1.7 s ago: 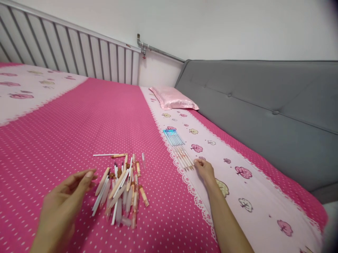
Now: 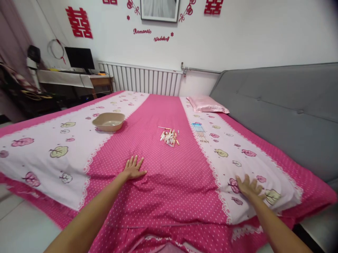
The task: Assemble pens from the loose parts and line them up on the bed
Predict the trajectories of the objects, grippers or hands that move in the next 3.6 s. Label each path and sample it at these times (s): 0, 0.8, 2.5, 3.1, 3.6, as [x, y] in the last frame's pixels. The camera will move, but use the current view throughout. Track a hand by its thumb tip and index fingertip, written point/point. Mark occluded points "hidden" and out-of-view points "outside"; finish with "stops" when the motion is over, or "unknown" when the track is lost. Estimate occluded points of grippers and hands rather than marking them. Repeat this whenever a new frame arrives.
left hand: [147, 170]/[142, 158] [147, 167]/[142, 158] [135, 161]/[142, 149] [153, 116]/[155, 117] [152, 126]/[153, 127]
right hand: [237, 175]/[248, 175] [237, 175]/[246, 175] [203, 152]/[211, 153] [189, 151]/[198, 152] [182, 135]/[187, 136]

